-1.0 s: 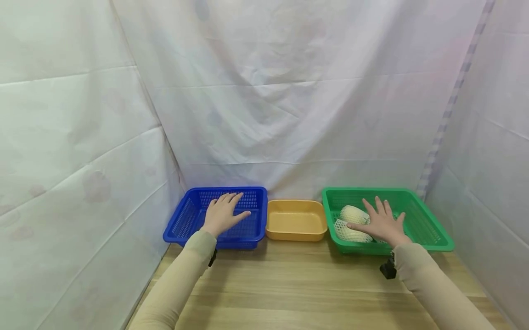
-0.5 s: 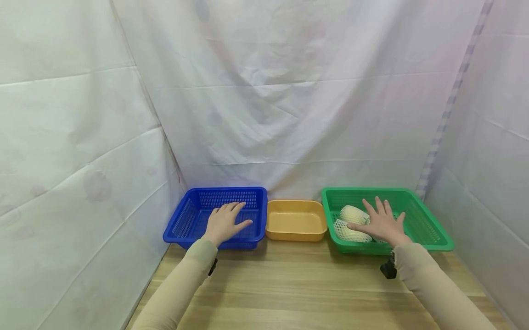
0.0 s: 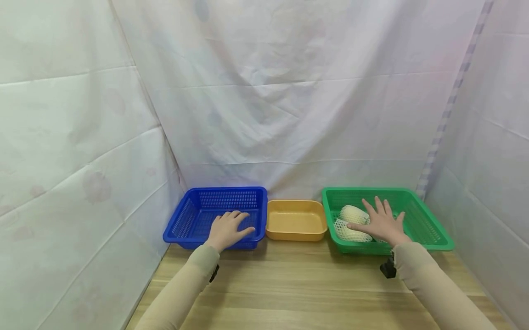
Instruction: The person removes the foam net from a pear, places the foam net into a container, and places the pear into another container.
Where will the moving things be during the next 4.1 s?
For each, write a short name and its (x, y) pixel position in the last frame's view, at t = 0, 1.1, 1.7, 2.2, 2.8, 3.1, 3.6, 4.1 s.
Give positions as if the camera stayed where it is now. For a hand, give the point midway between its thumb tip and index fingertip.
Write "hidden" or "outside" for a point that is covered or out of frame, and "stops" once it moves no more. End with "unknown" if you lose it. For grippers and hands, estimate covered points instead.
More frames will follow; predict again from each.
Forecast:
left hand: (251, 224) (257, 240) stops
right hand: (359, 213) (360, 214) (356, 215) (349, 223) (346, 232) stops

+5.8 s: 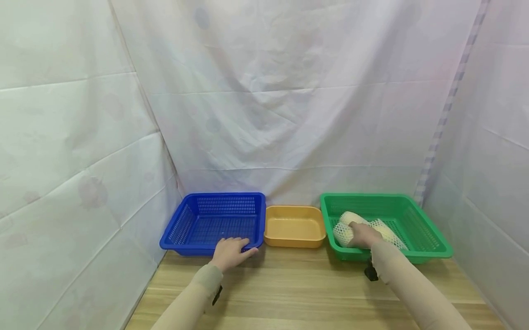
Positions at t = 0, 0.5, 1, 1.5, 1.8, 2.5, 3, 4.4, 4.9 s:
pale yellow pear: (349, 237) (349, 234) (349, 231) (349, 229) (350, 228) (349, 227) (347, 226) (334, 227) (329, 229)
white foam net: (347, 236) (348, 233) (349, 231) (348, 230) (349, 229) (348, 227) (347, 227) (334, 229) (329, 231)
right hand: (349, 237) (350, 235) (352, 232) (352, 230) (352, 230) (351, 227) (348, 227) (335, 228) (329, 229)

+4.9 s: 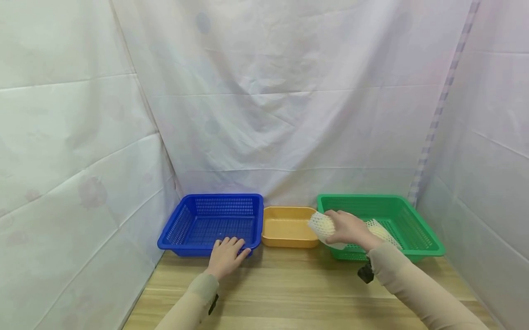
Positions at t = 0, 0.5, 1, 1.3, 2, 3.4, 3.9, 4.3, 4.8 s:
pale yellow pear: (326, 228) (318, 232) (313, 237) (310, 240) (305, 250) (300, 267) stops
white foam net: (326, 230) (318, 233) (313, 238) (310, 241) (305, 251) (300, 267) stops
right hand: (326, 228) (319, 232) (314, 236) (311, 239) (307, 250) (300, 269) (302, 268) stops

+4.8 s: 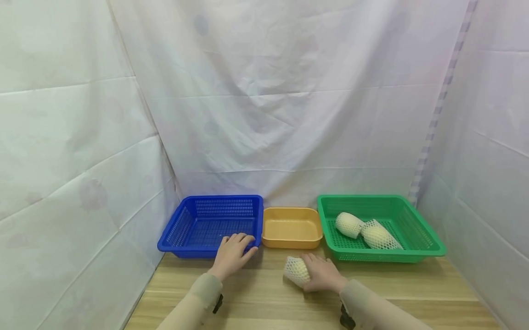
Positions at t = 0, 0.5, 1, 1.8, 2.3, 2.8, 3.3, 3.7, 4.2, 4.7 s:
left hand: (256, 247) (274, 256) (283, 266) (290, 270) (295, 275) (298, 277) (299, 274) (299, 277) stops

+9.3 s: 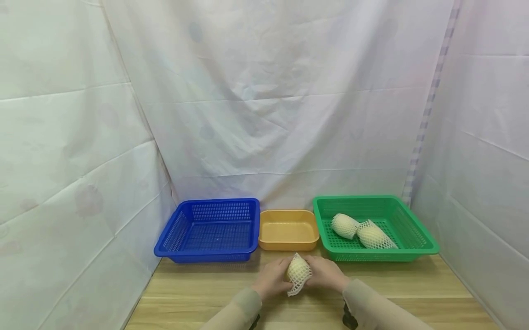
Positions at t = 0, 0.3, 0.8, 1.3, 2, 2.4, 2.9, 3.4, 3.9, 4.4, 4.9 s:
pale yellow pear: (298, 270) (296, 270) (294, 271) (291, 270) (284, 270) (281, 270) (280, 271) stops
white foam net: (301, 273) (300, 273) (299, 273) (298, 272) (300, 271) (302, 270) (304, 267) (304, 258) (301, 241) (296, 229) (294, 228)
left hand: (294, 273) (294, 274) (292, 275) (288, 273) (283, 274) (280, 272) stops
right hand: (302, 275) (302, 275) (301, 274) (305, 272) (309, 275) (311, 273) (314, 271) (315, 262) (313, 245) (305, 233) (304, 233)

